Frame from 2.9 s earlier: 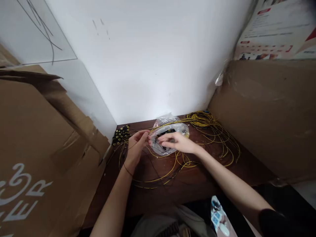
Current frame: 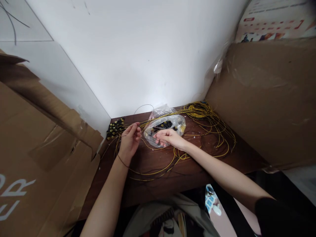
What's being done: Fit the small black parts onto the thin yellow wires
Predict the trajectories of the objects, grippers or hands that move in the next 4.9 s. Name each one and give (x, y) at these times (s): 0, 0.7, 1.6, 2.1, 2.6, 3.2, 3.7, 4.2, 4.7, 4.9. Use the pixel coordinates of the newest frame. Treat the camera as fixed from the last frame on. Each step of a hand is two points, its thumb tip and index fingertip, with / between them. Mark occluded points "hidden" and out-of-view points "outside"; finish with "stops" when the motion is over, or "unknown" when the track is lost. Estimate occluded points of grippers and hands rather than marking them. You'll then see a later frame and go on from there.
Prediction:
thin dark wire: (141, 125) (134, 152) (150, 152) (159, 137) (163, 135) (161, 135) (156, 118) (155, 119) (155, 120) (152, 120)
left hand: (139, 125)/(140, 124) (144, 129)/(144, 127) (155, 137)/(158, 135) (156, 136)/(155, 127) (162, 140)/(164, 137) (165, 142)/(168, 140) (140, 125)/(141, 122) (108, 125)/(109, 124) (117, 122)/(120, 122) (123, 121)/(127, 123)
right hand: (156, 137)/(154, 139) (155, 153)/(151, 155) (154, 165)/(153, 170) (162, 139)/(160, 142) (168, 124)/(167, 122) (164, 131)/(162, 132) (183, 111)/(180, 115) (210, 112)/(215, 111) (195, 108)/(196, 109) (187, 114)/(186, 110)

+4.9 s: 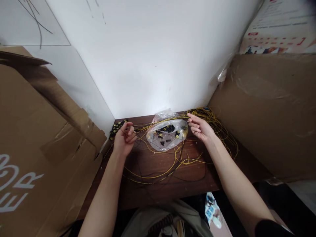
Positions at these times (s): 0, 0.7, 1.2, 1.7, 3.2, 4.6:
thin dark wire: (156, 123) (152, 131) (137, 136) (135, 135) (151, 133) (155, 135)
small black part: hidden hidden hidden (164, 136) (158, 133) (163, 135)
left hand: (128, 122)/(132, 124) (146, 131)/(149, 130) (137, 134)/(146, 127) (135, 130)/(143, 125) (156, 134)/(153, 132) (158, 137)/(160, 132)
right hand: (191, 119)/(190, 115) (167, 134)/(163, 134) (162, 137)/(163, 138) (165, 136)/(165, 137) (161, 135)/(160, 135) (165, 135)/(166, 139)

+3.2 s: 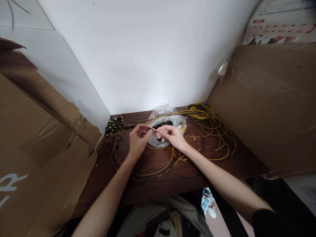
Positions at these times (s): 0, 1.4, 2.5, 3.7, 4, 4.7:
thin dark wire: (147, 130) (151, 132) (154, 133) stops
small black part: (155, 130) (160, 131) stops
left hand: (153, 131)/(150, 129) (155, 134)/(157, 128) (158, 136)/(159, 130) stops
right hand: (158, 132)/(157, 131) (162, 131)/(163, 136) (162, 133)/(164, 137) (160, 132)/(161, 138) (160, 132)/(160, 137) (160, 132)/(159, 136)

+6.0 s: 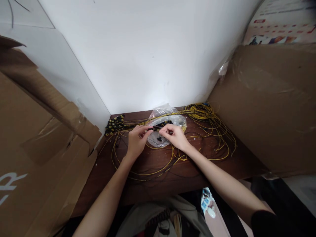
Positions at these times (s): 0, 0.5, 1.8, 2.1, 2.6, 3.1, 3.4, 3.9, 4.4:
thin dark wire: (150, 130) (153, 130) (151, 129) (156, 132) (159, 133) (164, 128) (161, 129) (159, 131) (158, 134)
small black part: (159, 132) (159, 130) (152, 128) (157, 132) (159, 134) (157, 132) (156, 132) stops
left hand: (152, 131)/(153, 128) (155, 133)/(156, 129) (154, 131)/(156, 128) (159, 135)/(160, 141) (159, 137)/(162, 143) (158, 133)/(162, 134) (158, 134)/(161, 136) stops
right hand: (160, 132)/(160, 134) (160, 130)/(160, 132) (159, 133)/(158, 136) (159, 132)/(158, 133) (161, 130)/(162, 132) (177, 118)/(179, 121) (175, 118)/(176, 121) (164, 127)/(164, 126) (161, 135)/(159, 135)

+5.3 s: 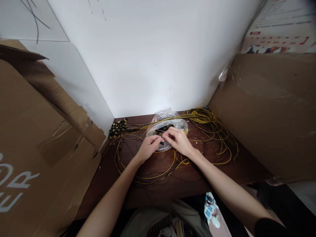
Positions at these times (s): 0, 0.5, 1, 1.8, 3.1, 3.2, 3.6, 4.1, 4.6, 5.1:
thin dark wire: (161, 137) (161, 137) (162, 136) (162, 138) (166, 131) (167, 131) (171, 130) (163, 132) (160, 130) (165, 136)
small black part: (161, 137) (162, 137) (161, 138) (162, 138) (160, 137) (160, 137) (163, 139) (156, 132) (152, 131) (164, 139)
left hand: (163, 138)/(163, 143) (163, 138)/(164, 143) (162, 139)/(163, 145) (163, 140)/(164, 145) (161, 135)/(164, 144) (161, 135)/(164, 145) (164, 138)/(162, 151) (157, 132)/(162, 135) (153, 132)/(147, 127) (167, 144)/(168, 143)
right hand: (165, 136)/(164, 140) (164, 136)/(162, 136) (167, 133)/(165, 131) (164, 138)/(165, 141) (174, 125)/(173, 128) (176, 124)/(175, 126) (184, 118)/(183, 121) (169, 129)/(169, 131) (170, 128)/(169, 130) (167, 131)/(166, 134)

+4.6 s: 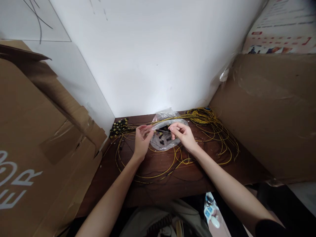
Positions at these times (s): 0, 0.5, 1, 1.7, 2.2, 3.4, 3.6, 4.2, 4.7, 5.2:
thin dark wire: (160, 130) (165, 136) (166, 132) (163, 135) (165, 135) (165, 134) (166, 133) (165, 135) (163, 137) (167, 134)
small black part: (153, 130) (164, 139) (162, 136) (163, 135) (163, 137) stops
left hand: (154, 132)/(147, 127) (167, 143)/(168, 143) (163, 138)/(165, 141) (164, 137)/(166, 142) (164, 139)/(166, 143) stops
right hand: (171, 128)/(169, 130) (167, 131)/(166, 134) (173, 126)/(173, 129) (165, 133)/(164, 137) (166, 132)/(166, 135) (169, 129)/(171, 134) (171, 127)/(173, 132) (166, 132)/(169, 137) (163, 135)/(166, 141) (170, 128)/(171, 133)

